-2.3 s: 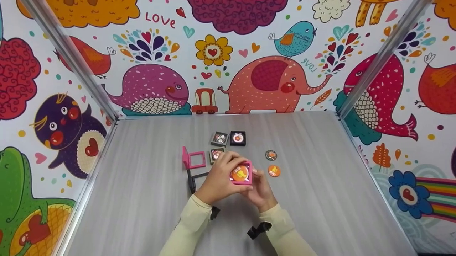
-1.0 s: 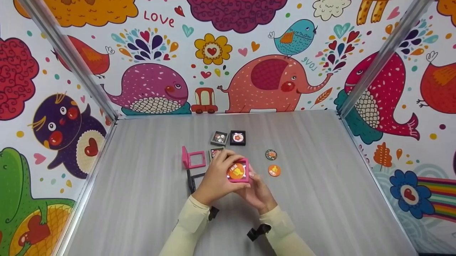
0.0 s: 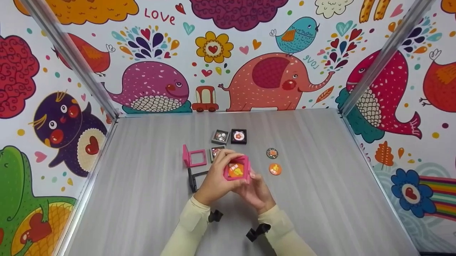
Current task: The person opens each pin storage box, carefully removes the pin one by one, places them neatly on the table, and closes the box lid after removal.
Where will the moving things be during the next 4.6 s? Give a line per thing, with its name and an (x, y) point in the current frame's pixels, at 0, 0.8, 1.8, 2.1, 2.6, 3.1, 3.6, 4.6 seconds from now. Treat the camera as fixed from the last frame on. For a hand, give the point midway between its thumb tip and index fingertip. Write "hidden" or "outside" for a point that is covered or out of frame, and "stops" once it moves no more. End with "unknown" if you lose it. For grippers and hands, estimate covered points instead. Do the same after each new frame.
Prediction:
pink pin box: (237, 169) (235, 168) (219, 160) (182, 154) (162, 161) (170, 162) stops
orange round pin: (236, 170) (238, 168) (252, 152) (259, 149) (264, 144) (263, 140) (253, 148) (248, 150)
left hand: (246, 170) (229, 163) (209, 160) (175, 154) (152, 161) (162, 162) (153, 155) (227, 156)
right hand: (242, 170) (245, 165) (251, 154) (264, 146) (266, 142) (263, 140) (250, 150) (245, 157)

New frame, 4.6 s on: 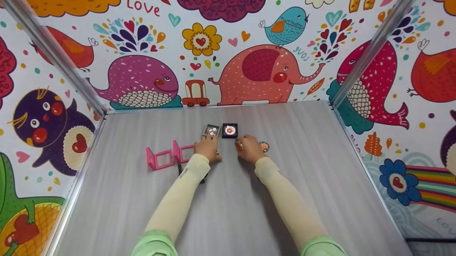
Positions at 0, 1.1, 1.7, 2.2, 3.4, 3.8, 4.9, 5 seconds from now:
pale green pin box: hidden (228, 140) (233, 143) (232, 144) (231, 147) (227, 149) (225, 153) (224, 153)
red patterned round pin: hidden (227, 142) (232, 145) (231, 146) (235, 147) (230, 148) stops
left hand: (219, 150) (233, 143) (240, 146) (240, 147) (231, 143) (222, 144) (223, 148) (222, 149)
right hand: (237, 151) (230, 136) (236, 143) (237, 144) (237, 143) (236, 145) (226, 154) (227, 151)

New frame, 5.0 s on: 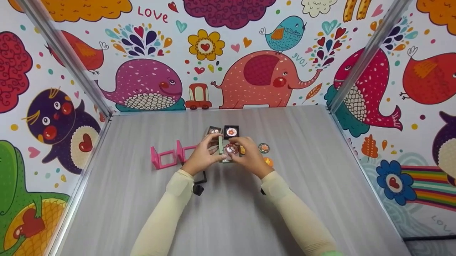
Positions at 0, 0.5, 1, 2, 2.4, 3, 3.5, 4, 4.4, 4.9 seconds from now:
pale green pin box: (227, 149) (186, 150) (167, 184) (166, 180) stops
red patterned round pin: (232, 149) (242, 140) (247, 138) (245, 164) stops
black pin box: (232, 132) (232, 132) (232, 132) (232, 132) (232, 132) (231, 131) (232, 131) (238, 131) (245, 132) (244, 140)
white pin with red flower: (232, 132) (232, 132) (232, 132) (232, 132) (232, 132) (231, 131) (232, 130) (237, 131) (245, 131) (243, 139)
left hand: (224, 148) (178, 150) (158, 183) (159, 184) (159, 186) (159, 187) (159, 187) (159, 187) (150, 176) (195, 147)
right hand: (229, 150) (238, 142) (243, 141) (243, 168) (242, 166) (232, 134) (233, 134) (239, 134) (246, 137) (247, 147)

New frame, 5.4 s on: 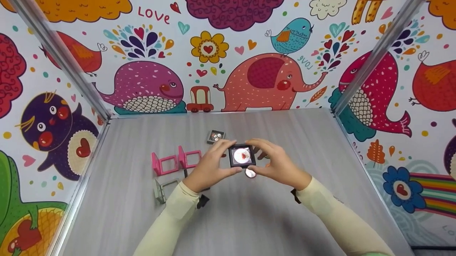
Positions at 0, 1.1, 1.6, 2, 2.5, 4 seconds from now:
black pin box: (242, 156) (243, 159) (243, 161) (241, 157) (242, 154) (208, 148)
white pin with red flower: (242, 156) (242, 159) (243, 162) (241, 158) (246, 155) (234, 145)
left hand: (240, 158) (250, 162) (253, 165) (248, 156) (234, 149) (197, 146)
right hand: (246, 158) (246, 155) (246, 160) (246, 157) (251, 153) (231, 143)

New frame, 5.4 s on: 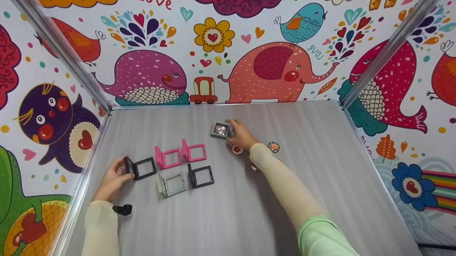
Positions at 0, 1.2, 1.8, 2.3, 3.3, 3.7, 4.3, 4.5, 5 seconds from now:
gray pin box: (221, 130) (235, 150) (222, 186) (238, 191) (241, 198) (238, 198) (234, 195) (236, 197) (196, 186)
dark pin with white pattern: (222, 129) (237, 149) (223, 182) (238, 187) (240, 195) (236, 194) (237, 191) (238, 193) (247, 176)
left hand: (130, 170) (139, 194) (224, 184) (238, 188) (251, 196) (244, 192) (228, 190) (229, 191) (187, 183)
right hand: (226, 134) (237, 154) (233, 177) (244, 184) (245, 190) (245, 191) (239, 187) (232, 195) (243, 177)

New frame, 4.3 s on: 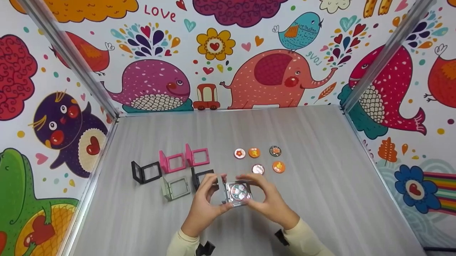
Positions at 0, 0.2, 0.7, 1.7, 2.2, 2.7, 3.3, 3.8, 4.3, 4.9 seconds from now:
gray pin box: (235, 193) (237, 194) (200, 185) (147, 201) (147, 201) (150, 201) (149, 198) stops
dark pin with white pattern: (239, 192) (240, 194) (249, 177) (242, 173) (235, 172) (240, 173) stops
left hand: (231, 191) (232, 192) (190, 185) (135, 201) (133, 204) (147, 205) (162, 208) (163, 207) stops
right hand: (241, 188) (235, 196) (245, 179) (235, 174) (233, 175) (206, 182) (197, 188) (197, 189) (196, 188) (207, 186)

